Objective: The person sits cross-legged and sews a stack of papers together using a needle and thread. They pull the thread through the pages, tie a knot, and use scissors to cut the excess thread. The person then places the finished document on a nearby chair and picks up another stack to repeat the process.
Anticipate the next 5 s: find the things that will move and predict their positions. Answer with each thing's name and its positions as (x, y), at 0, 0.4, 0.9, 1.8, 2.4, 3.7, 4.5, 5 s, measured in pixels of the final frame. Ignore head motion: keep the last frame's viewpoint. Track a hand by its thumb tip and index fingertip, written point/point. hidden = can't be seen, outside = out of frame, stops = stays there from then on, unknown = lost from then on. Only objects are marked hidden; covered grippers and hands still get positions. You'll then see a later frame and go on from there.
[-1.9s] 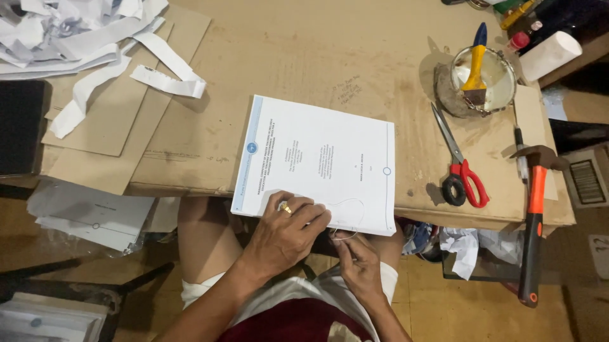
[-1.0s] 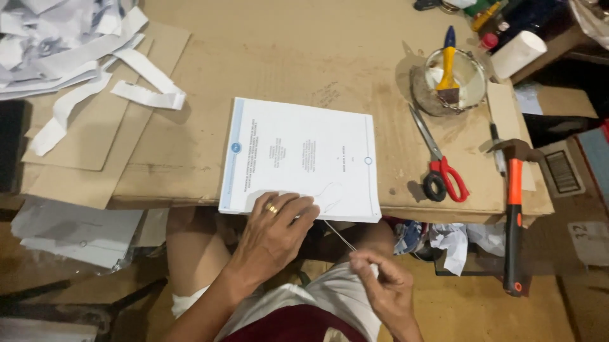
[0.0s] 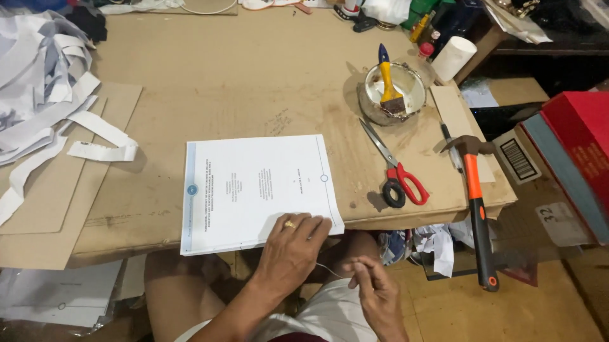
metal sewing needle: (350, 267) (338, 223) (338, 220) (339, 205) (340, 195) (411, 187) (461, 171) (439, 187)
white sewing thread: (330, 271) (325, 250) (324, 255) (327, 255) hidden (374, 221) (400, 220) (372, 223)
left hand: (318, 229)/(327, 221) (324, 213)/(321, 201) (323, 215)/(321, 201) (317, 211)/(328, 206) (316, 220)/(324, 212) (244, 259)/(233, 247) (232, 261)/(213, 231) (249, 239)/(267, 227)
right hand: (358, 267)/(352, 258) (342, 238)/(339, 229) (340, 237)/(338, 227) (338, 217)/(329, 227) (334, 224)/(337, 198) (411, 201)/(403, 195) (463, 190)/(456, 183) (414, 212)/(410, 203)

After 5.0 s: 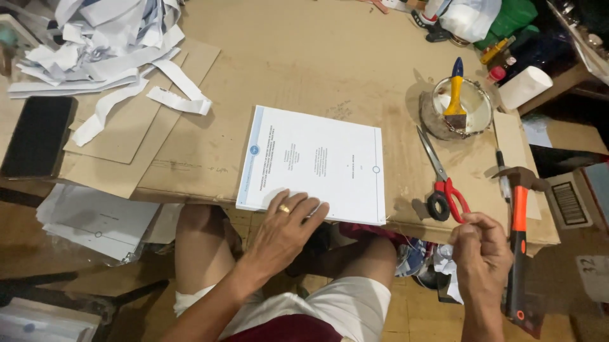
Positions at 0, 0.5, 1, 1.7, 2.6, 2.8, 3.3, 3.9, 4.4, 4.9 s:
metal sewing needle: (496, 209) (470, 220) (439, 234) (340, 214) (339, 214) (331, 219) (326, 218) hidden hidden hidden
white sewing thread: (419, 227) (408, 232) (397, 236) (362, 215) (361, 215) (354, 217) (339, 222) (323, 227) (319, 235) (330, 235)
left hand: (299, 214)/(321, 206) (332, 250)/(336, 240) (345, 234)/(349, 229) (324, 215)/(325, 226) (324, 216)/(312, 230) (320, 216)/(300, 231) (322, 215)/(301, 236) (321, 231)/(325, 229) (309, 241)/(316, 237) (311, 261)/(308, 264)
right hand: (467, 226)/(464, 216) (459, 230)/(450, 220) (422, 234)/(416, 225) (361, 202)/(356, 195) (359, 204)/(352, 198) (347, 219)/(336, 209) (336, 222)/(326, 204) (349, 192)/(342, 177) (354, 166)/(343, 160) (324, 281)/(314, 252)

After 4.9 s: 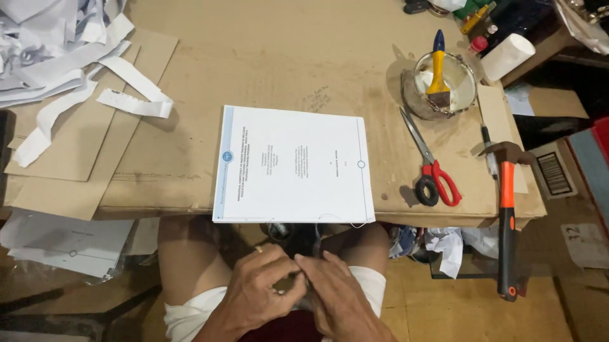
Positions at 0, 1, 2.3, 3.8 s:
white sewing thread: (319, 237) (335, 247) (351, 242) (328, 238)
left hand: (300, 267)/(298, 271) (321, 236)/(319, 229) (312, 243)/(319, 241) (334, 265)/(339, 248)
right hand: (316, 285)/(302, 258) (363, 263)/(350, 254) (425, 255)/(420, 253) (359, 276)/(347, 262)

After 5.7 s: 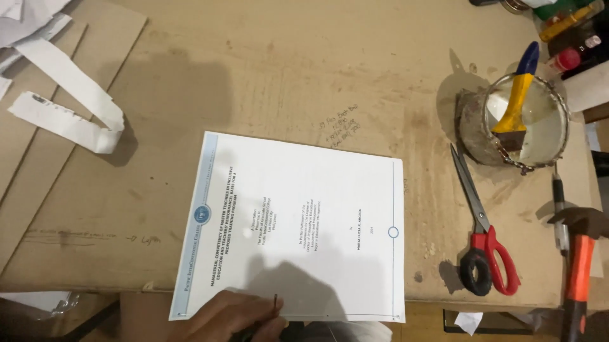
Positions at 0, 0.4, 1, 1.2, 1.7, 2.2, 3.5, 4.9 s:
metal sewing needle: (275, 302) (302, 329) outside outside stops
white sewing thread: hidden (349, 316) outside outside outside outside outside outside
left hand: (279, 318)/(272, 317) outside/(310, 334) outside outside outside outside outside outside

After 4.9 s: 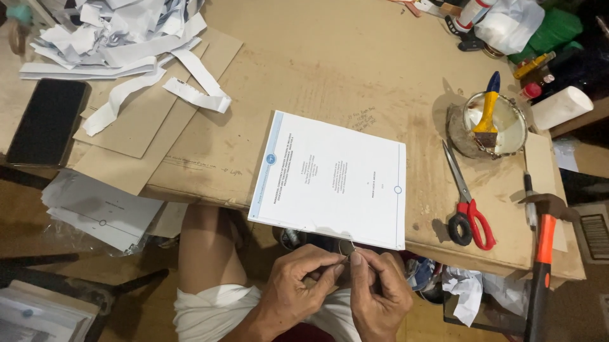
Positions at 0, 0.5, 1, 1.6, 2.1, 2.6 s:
white sewing thread: (351, 245) (347, 269) (341, 250) (346, 255) (359, 255) (361, 268)
left hand: (340, 269)/(347, 257) (338, 286)/(331, 266) (326, 271)/(340, 263) (338, 234)/(327, 234) (309, 257)/(295, 225) (297, 222)/(316, 235)
right hand: (356, 257)/(356, 250) (363, 262)/(354, 257) (340, 282)/(334, 269) (361, 264)/(350, 254) (386, 281)/(379, 272) (395, 287)/(391, 276)

